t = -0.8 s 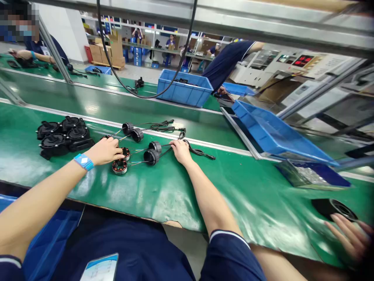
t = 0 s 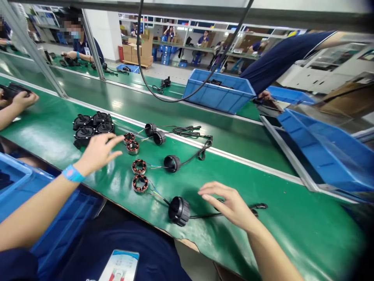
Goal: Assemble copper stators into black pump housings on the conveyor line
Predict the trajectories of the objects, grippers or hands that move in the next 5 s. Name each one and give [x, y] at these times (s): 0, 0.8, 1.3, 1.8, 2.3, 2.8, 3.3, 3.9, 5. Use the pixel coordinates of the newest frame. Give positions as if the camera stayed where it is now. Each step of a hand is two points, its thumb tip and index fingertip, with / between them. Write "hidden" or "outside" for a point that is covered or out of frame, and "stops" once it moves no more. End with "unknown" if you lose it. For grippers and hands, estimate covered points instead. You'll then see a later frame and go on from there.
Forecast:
copper-wound stator ring: [140, 183] [148, 164] [143, 174] [133, 171] [125, 180] [131, 176] [125, 168] [144, 186] hidden
black pump housing: [105, 129] [111, 153] [120, 177] [122, 174] [121, 180] [130, 176] [124, 166] [144, 187] [140, 185]
black round cap with power cord: [179, 211] [179, 211] [179, 211] [179, 211] [179, 211] [179, 211] [141, 208] [178, 168] [155, 184]
left hand: [121, 152]/[122, 138] [113, 151]/[111, 146] [128, 182]/[123, 166] [138, 187]/[109, 162] [134, 192]/[107, 165] [140, 181]/[125, 159] [138, 169]/[120, 165] [152, 193]/[142, 189] [129, 193]/[136, 190]
right hand: [202, 197]/[196, 196] [146, 172]/[146, 167] [141, 191]/[141, 160] [125, 185]/[132, 161] [116, 205]/[123, 173] [125, 196]/[130, 168] [142, 216]/[126, 209] [160, 174]/[173, 151] [144, 192]/[143, 162]

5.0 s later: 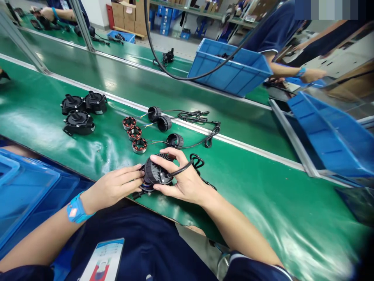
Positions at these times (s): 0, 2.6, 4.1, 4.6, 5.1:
black pump housing: [148, 180] [193, 195] [339, 200] [333, 198] [333, 198]
black round cap with power cord: [158, 171] [202, 178] hidden hidden hidden
left hand: [136, 187]/[143, 184] [160, 207]/[161, 192] [152, 190]/[153, 178] [108, 129]/[95, 113] [118, 118]/[113, 110]
right hand: [155, 189]/[153, 155] [209, 178]/[201, 170] [347, 194]/[357, 211] unknown

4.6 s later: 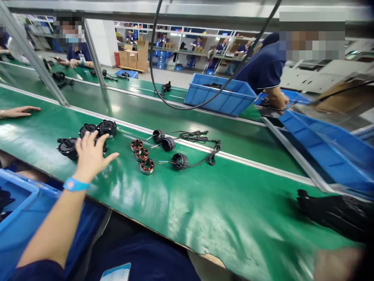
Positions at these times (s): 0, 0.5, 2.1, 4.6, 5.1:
copper-wound stator ring: [147, 166] [147, 166] [160, 195] hidden hidden
black pump housing: [92, 148] [91, 147] [147, 189] hidden hidden
black round cap with power cord: [179, 162] [180, 164] [170, 230] hidden hidden
left hand: [119, 153]/[109, 138] [126, 142]/[122, 134] [162, 202]/[140, 174] unknown

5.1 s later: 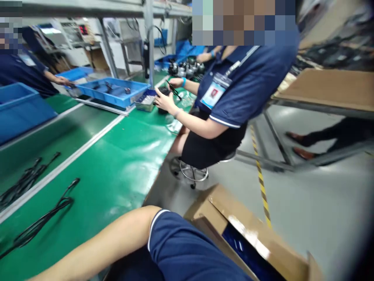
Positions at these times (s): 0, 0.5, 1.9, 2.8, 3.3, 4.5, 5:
black pump housing: hidden hidden outside outside outside hidden [122, 123]

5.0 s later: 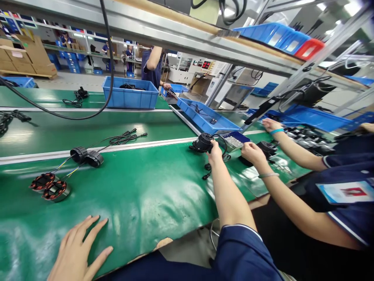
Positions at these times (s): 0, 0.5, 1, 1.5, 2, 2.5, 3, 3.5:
copper-wound stator ring: [57, 190] [57, 190] [57, 190] [58, 189] [73, 212] [75, 221] stops
black round cap with power cord: [94, 158] [94, 158] [94, 158] [92, 159] [124, 204] [117, 224] stops
left hand: [106, 247]/[104, 223] [107, 246]/[105, 222] [108, 246]/[106, 224] [66, 191]/[64, 187] [68, 225]/[82, 221] outside outside outside
right hand: [212, 139]/[210, 141] [211, 139]/[212, 140] [182, 152]/[190, 146] [97, 170]/[86, 155] [119, 207]/[123, 204] [133, 188]/[130, 170] [92, 221]/[71, 206] [82, 226]/[86, 226]

